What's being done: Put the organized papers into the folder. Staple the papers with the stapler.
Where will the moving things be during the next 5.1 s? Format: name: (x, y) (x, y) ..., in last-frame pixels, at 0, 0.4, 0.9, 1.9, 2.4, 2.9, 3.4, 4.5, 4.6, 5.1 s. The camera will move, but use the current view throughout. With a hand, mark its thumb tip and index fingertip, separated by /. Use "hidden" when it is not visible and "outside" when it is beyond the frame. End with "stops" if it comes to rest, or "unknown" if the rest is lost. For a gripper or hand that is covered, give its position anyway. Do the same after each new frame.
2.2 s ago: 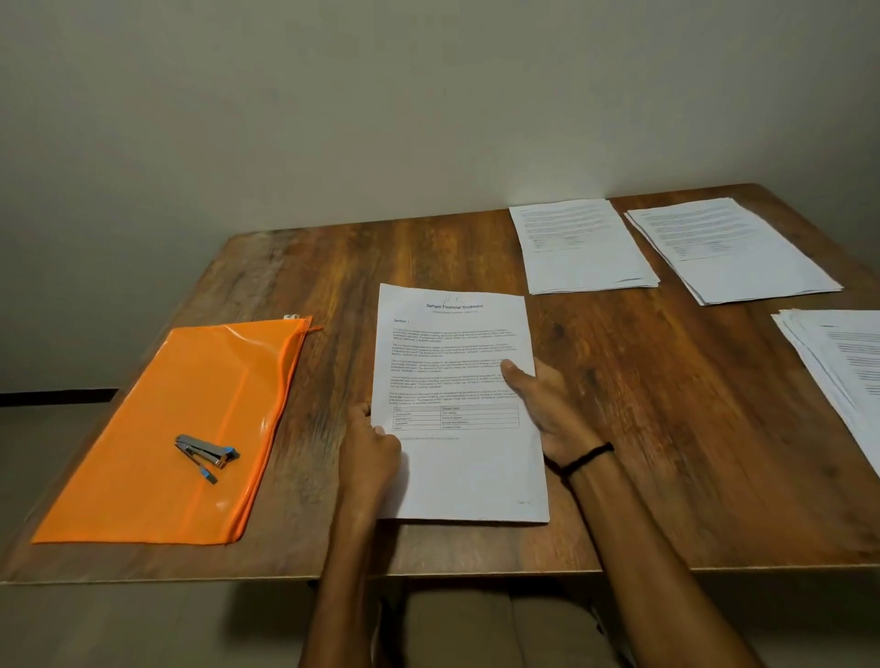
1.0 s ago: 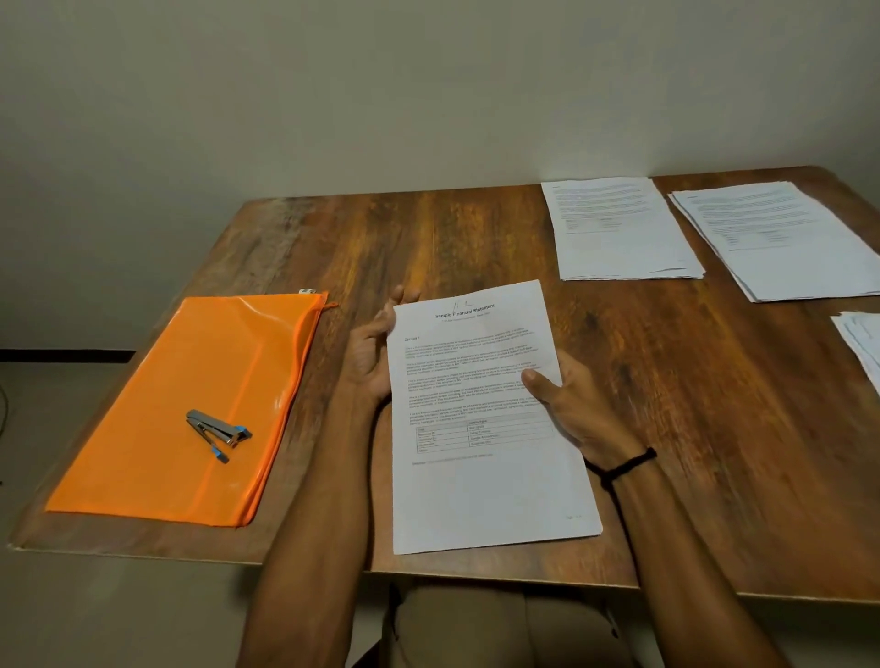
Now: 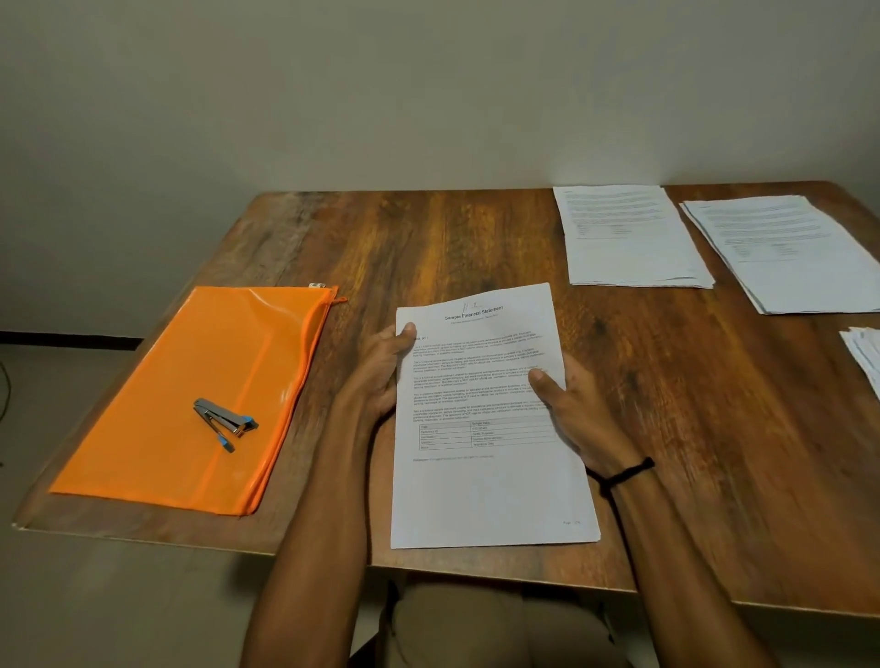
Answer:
financial statement paper set: (485, 413) (483, 413) (484, 412) (483, 415) (368, 421) (84, 485) (179, 429) (508, 410) stops
small silver and blue stapler: (223, 420) (223, 420) (223, 420) (223, 420) (223, 420) (280, 380) (339, 338) (514, 256) (505, 250) (517, 239)
left hand: (418, 334)/(428, 334) (410, 328)/(426, 327) (406, 329)/(421, 323) (423, 358)/(430, 351) (280, 367)/(290, 345) outside (50, 388)/(56, 359) (461, 343)/(466, 327) (459, 342)/(461, 314) (460, 344)/(446, 305)
right hand: (531, 370)/(521, 353) (527, 370)/(517, 352) (535, 354)/(526, 351) (526, 370)/(524, 353) (460, 341)/(454, 354) (211, 409)/(252, 394) (320, 320)/(339, 352) (506, 230)/(511, 243) (491, 229)/(504, 235) (502, 228)/(513, 221)

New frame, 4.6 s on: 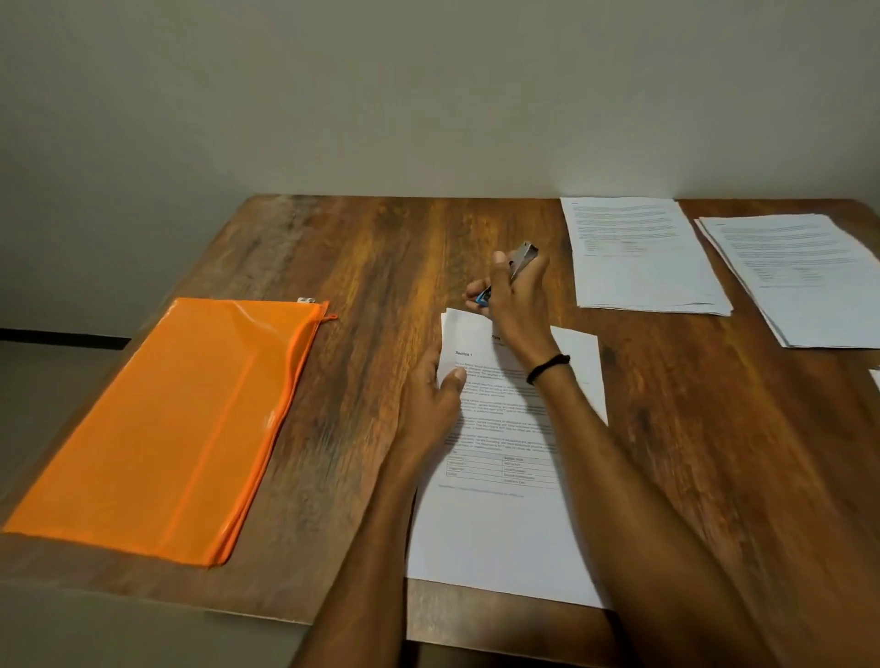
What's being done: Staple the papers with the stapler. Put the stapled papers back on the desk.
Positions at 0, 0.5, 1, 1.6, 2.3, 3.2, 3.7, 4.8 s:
financial statement paper set: (509, 448) (509, 449) (509, 448) (507, 451) (504, 454) (503, 456) (516, 449) (517, 429)
small silver and blue stapler: (509, 273) (522, 262) (504, 267) (489, 278) (476, 295) (476, 293) (612, 343) (652, 415)
left hand: (457, 372)/(459, 342) (457, 374)/(443, 331) (457, 373)/(443, 329) (458, 372)/(447, 326) (461, 375)/(455, 325) (459, 375)/(453, 326) (459, 375)/(446, 331) (456, 348)/(427, 311)
right hand: (494, 251)/(509, 257) (507, 251)/(519, 243) (500, 233)/(509, 246) (486, 248)/(496, 260) (492, 256)/(474, 293) (497, 254)/(473, 295) (613, 319)/(600, 339) (607, 365)/(582, 377)

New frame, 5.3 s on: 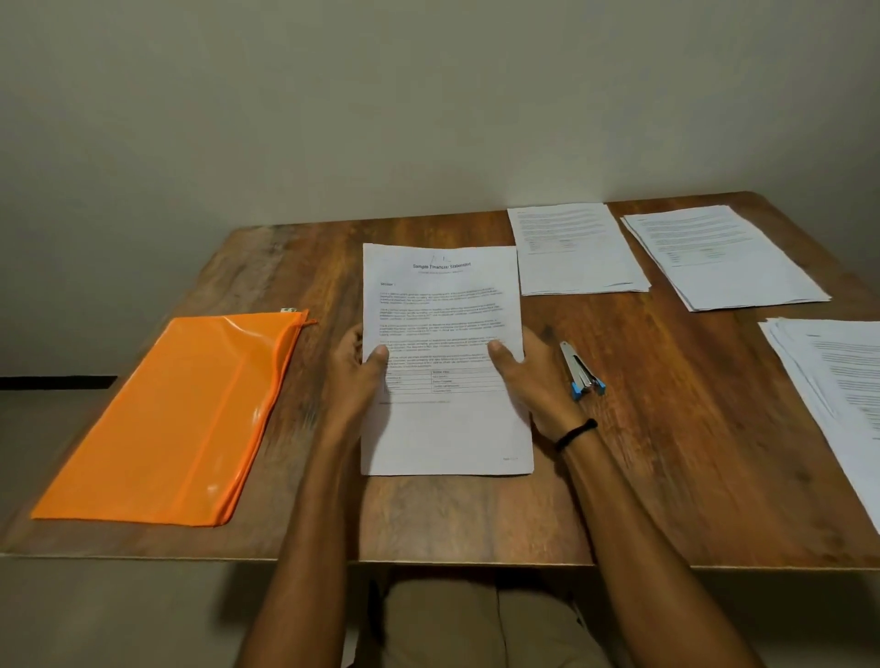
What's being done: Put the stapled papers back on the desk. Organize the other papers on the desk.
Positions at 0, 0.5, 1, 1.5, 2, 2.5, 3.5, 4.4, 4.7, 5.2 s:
financial statement paper set: (444, 358) (438, 363) (376, 277) (370, 262) (380, 265) stops
small silver and blue stapler: (580, 372) (580, 372) (580, 372) (580, 372) (501, 320) (430, 274) (410, 285) stops
education transcript paper stack: (572, 248) (572, 248) (572, 248) (572, 248) (572, 248) (572, 248) (568, 249) (531, 341) (508, 404) (467, 406)
left hand: (387, 347)/(386, 328) (386, 385)/(380, 363) (328, 285)/(324, 265) (364, 286)/(350, 283) (392, 297)/(372, 286) (389, 298)/(370, 286) (398, 317)/(372, 291) (447, 315)/(445, 327) (459, 358)/(447, 340) (425, 365)/(420, 342)
right hand: (492, 344)/(488, 328) (481, 375)/(479, 356) (426, 301)/(424, 286) (409, 273)/(412, 280) (541, 351)/(557, 340) (393, 273)/(391, 256) (573, 269)/(646, 263) (538, 382)/(550, 374) (513, 470)/(528, 443) (524, 360)/(550, 350)

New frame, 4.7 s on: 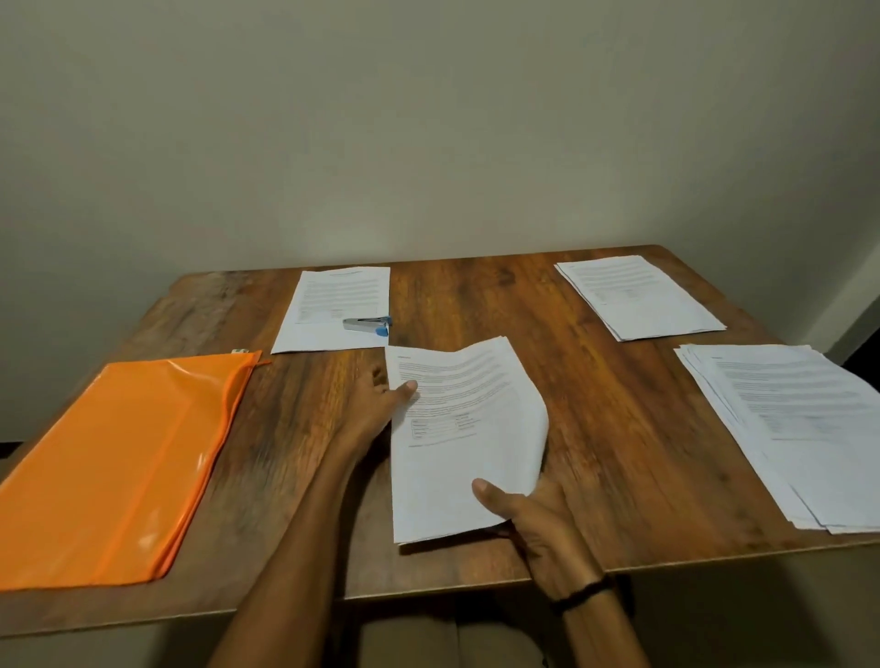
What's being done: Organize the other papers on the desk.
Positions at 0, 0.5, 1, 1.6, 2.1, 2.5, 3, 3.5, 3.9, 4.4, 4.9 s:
education transcript paper stack: (465, 434) (423, 440) (424, 437) (426, 448) (409, 442) (410, 438) (407, 433) (380, 461) (409, 440) stops
printed sheet: hidden hidden hidden (429, 411) (550, 430) (564, 428) (584, 424) (584, 424) (584, 424) hidden hidden
printed sheet with title: hidden hidden hidden hidden (408, 434) (409, 432) (408, 427) (456, 400) (593, 419) (570, 431) (584, 426)
left hand: (416, 389)/(404, 374) (383, 398)/(378, 376) (379, 393)/(362, 373) (375, 386)/(354, 354) (365, 387)/(343, 350) (363, 387)/(341, 351) (360, 386)/(339, 354) (355, 383)/(343, 355) stops
right hand: (472, 489)/(485, 464) (478, 387)/(500, 378) (468, 369)/(483, 358) (497, 361)/(497, 360) (603, 370)/(618, 362) (539, 402)/(556, 379) (461, 386)/(480, 378) (519, 361)/(528, 362) (643, 361)/(643, 373) (613, 364)/(635, 365) (492, 369)/(510, 363)

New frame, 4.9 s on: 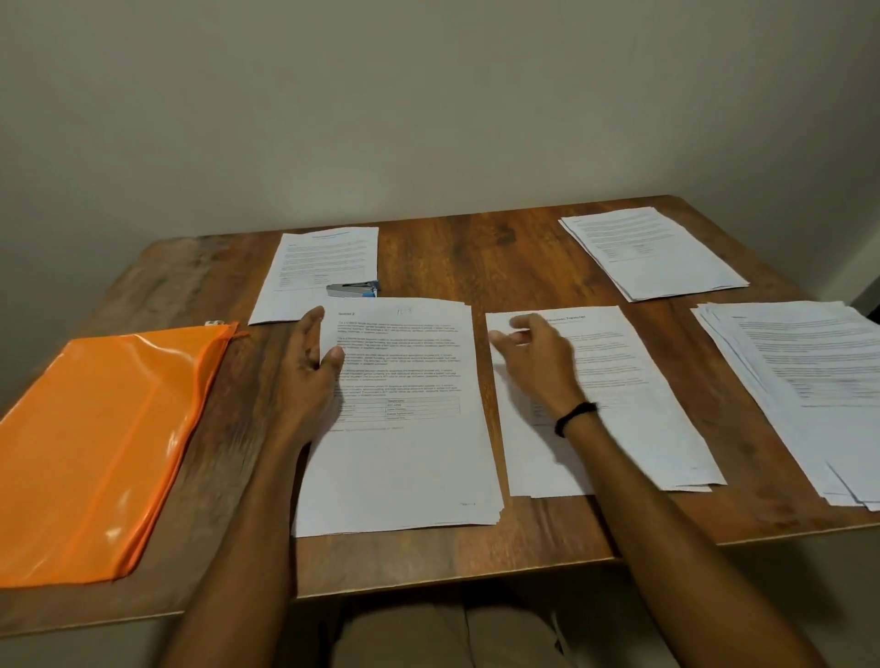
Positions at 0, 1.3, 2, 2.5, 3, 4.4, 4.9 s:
left hand: (342, 357)/(328, 319) (350, 350)/(347, 352) (347, 358)/(320, 322) (341, 358)/(334, 359) stops
right hand: (490, 335)/(509, 328) (452, 338)/(467, 328) (455, 344)/(467, 343) (473, 316)/(472, 340) (463, 337)/(471, 333) (479, 312)/(464, 348) (461, 337)/(473, 330)

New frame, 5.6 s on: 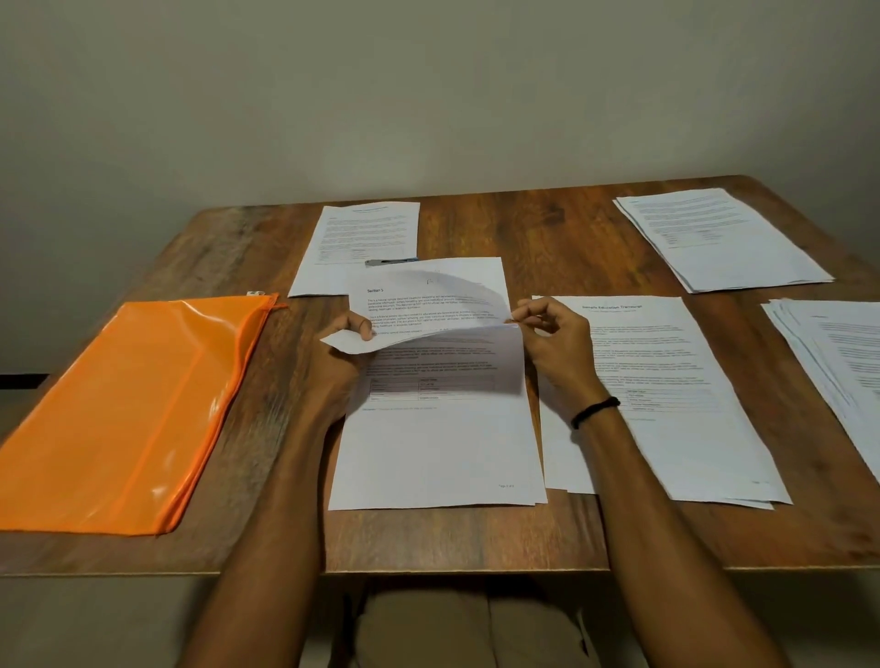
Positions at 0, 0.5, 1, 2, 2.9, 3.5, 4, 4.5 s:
education transcript paper stack: (435, 390) (434, 392) (434, 390) (435, 391) (435, 392) (431, 393) (384, 420) (390, 435)
printed sheet: hidden hidden hidden hidden (438, 374) (499, 333) (557, 320) (617, 314)
left hand: (388, 325)/(382, 335) (380, 344)/(353, 308) (386, 328)/(376, 340) (384, 348)/(367, 317) (377, 343)/(369, 346) (371, 350)/(364, 330) (334, 376)/(338, 316) (445, 378)/(401, 342)
right hand: (504, 326)/(510, 323) (519, 356)/(515, 352) (521, 310)/(518, 319) (510, 352)/(514, 347) (514, 312)/(517, 305) (554, 290)/(562, 296) (621, 260)/(630, 242) (732, 255)/(731, 241)

